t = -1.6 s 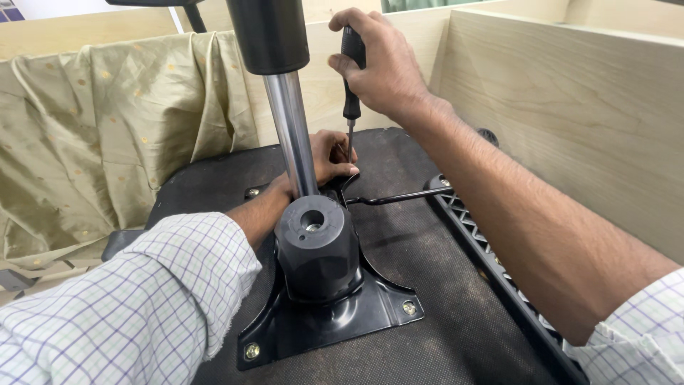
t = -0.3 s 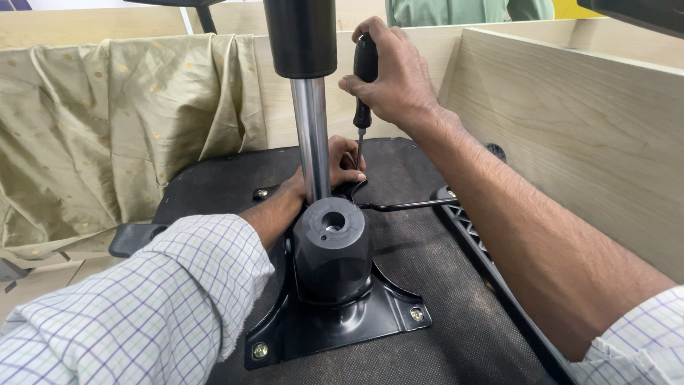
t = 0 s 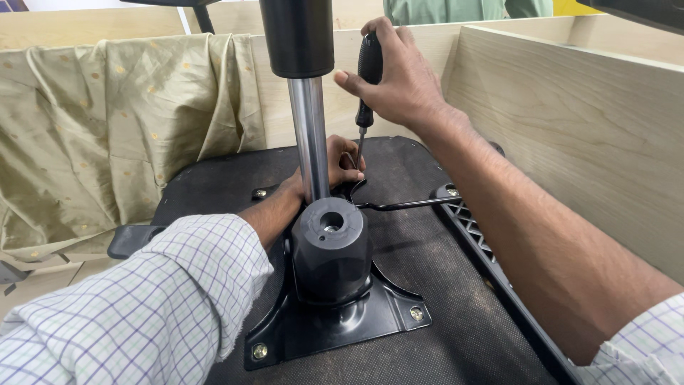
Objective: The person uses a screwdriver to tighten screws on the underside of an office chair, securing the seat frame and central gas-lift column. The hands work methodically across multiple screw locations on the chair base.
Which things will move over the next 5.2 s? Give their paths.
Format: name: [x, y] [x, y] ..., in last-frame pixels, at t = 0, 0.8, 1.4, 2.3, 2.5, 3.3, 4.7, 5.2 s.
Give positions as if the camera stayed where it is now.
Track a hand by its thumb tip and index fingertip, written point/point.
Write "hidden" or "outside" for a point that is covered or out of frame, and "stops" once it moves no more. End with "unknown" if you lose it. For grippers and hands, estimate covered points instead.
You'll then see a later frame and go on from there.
black-handled screwdriver: [366, 103] [373, 101] [361, 99] [356, 101] [342, 103] [366, 99] [369, 99] [362, 100]
right hand: [343, 79]/[368, 28] [353, 85]/[383, 41] [353, 79]/[348, 34] [342, 77]/[348, 30] [338, 80]/[339, 38] [345, 78]/[377, 32] [359, 68]/[368, 17] [354, 74]/[358, 28]

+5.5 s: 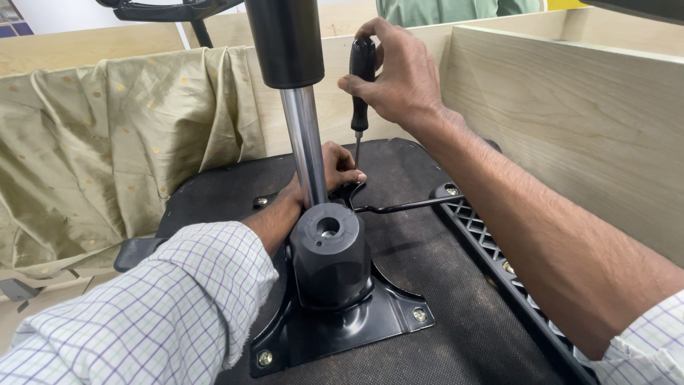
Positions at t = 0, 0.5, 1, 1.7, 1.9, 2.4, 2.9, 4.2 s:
right hand: [342, 78]/[362, 39] [347, 69]/[347, 33] [343, 72]/[371, 44] [342, 67]/[338, 43] [339, 73]/[362, 46] [348, 69]/[352, 35] [333, 71]/[351, 50] [335, 82]/[357, 46]

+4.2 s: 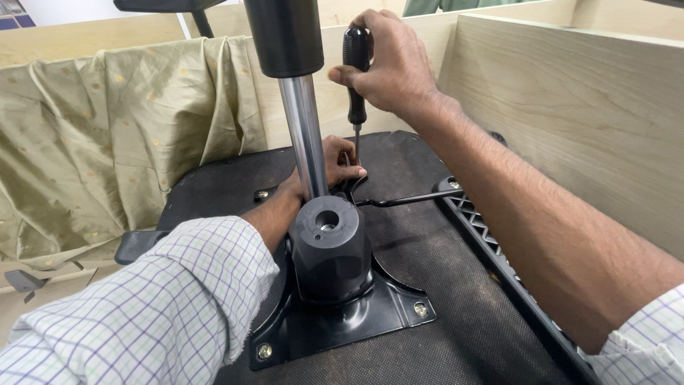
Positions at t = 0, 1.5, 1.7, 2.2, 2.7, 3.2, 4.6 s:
black-handled screwdriver: [356, 96] [357, 96] [357, 95] [360, 96] [360, 98] [336, 101] [344, 101]
right hand: [336, 73]/[358, 35] [336, 70]/[361, 34] [341, 63]/[337, 20] [347, 67]/[352, 37] [333, 73]/[361, 37] [337, 81]/[334, 37] [326, 71]/[318, 44]

